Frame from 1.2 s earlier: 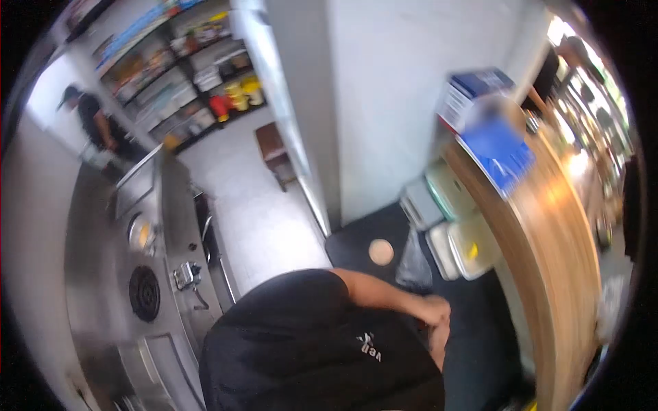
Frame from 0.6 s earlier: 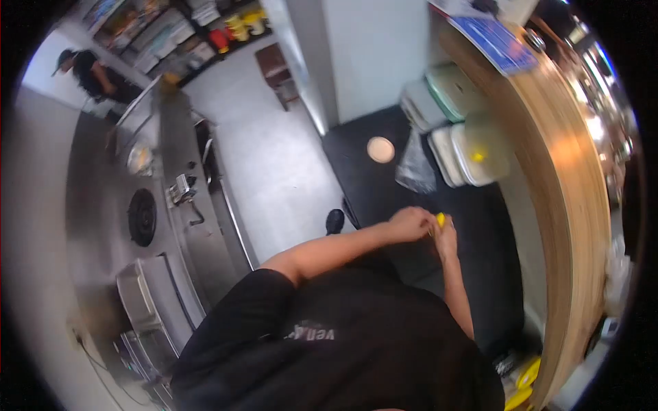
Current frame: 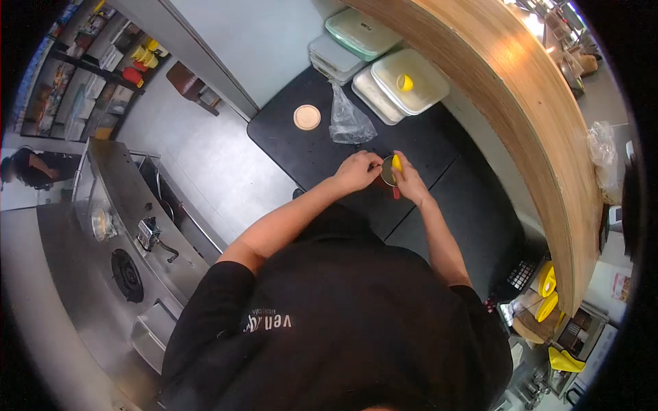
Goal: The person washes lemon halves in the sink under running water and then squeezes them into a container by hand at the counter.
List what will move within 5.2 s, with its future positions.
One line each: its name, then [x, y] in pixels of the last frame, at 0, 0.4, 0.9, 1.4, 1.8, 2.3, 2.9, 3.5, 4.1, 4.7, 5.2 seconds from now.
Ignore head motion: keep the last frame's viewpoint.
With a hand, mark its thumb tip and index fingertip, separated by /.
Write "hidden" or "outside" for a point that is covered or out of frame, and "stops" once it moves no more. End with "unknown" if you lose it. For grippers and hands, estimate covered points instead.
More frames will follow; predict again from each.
squeezed lemon half: [397, 162] [394, 164] [394, 162] [397, 163] [402, 169] [400, 170] [394, 169] [402, 179] [399, 174] [393, 159] [399, 166]
left hand: [381, 170]/[379, 163] [376, 164]/[375, 159] [327, 125]/[323, 118] [389, 178]/[393, 151] [404, 186]/[404, 157] [390, 177]/[386, 152] [349, 148]/[342, 129] [397, 194]/[398, 174] [392, 181]/[381, 173] [316, 130]/[323, 108] [318, 114]/[308, 104]
right hand: [393, 166]/[398, 148] [391, 164]/[398, 164] [392, 165]/[393, 155] [402, 151]/[398, 166] [411, 152]/[394, 164] [402, 166]/[396, 165] [400, 167]/[400, 163] [404, 171]/[401, 172] [401, 172]/[399, 162] [390, 165]/[397, 153] [394, 161]/[398, 164]

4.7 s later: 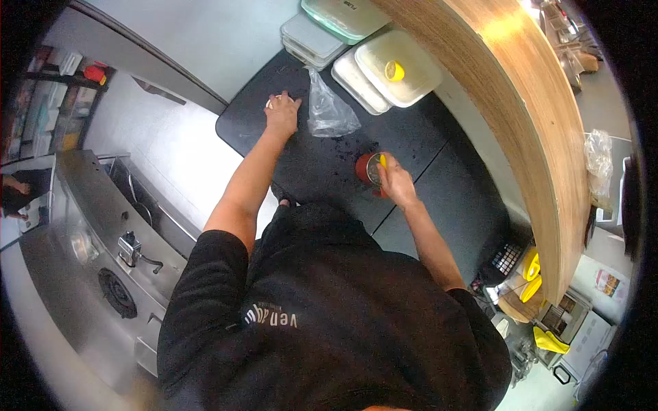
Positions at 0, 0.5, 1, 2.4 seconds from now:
squeezed lemon half: [382, 160] [388, 166] [383, 167] [341, 110]
round beige lid: [278, 105] [293, 117] [321, 148] [378, 176]
left hand: [294, 125]/[300, 100] [297, 114]/[284, 99] [313, 146]/[324, 140] [339, 190]/[326, 154]
right hand: [379, 167]/[386, 152] [383, 162]/[387, 163] [379, 166]/[383, 163] [342, 103]/[339, 106]

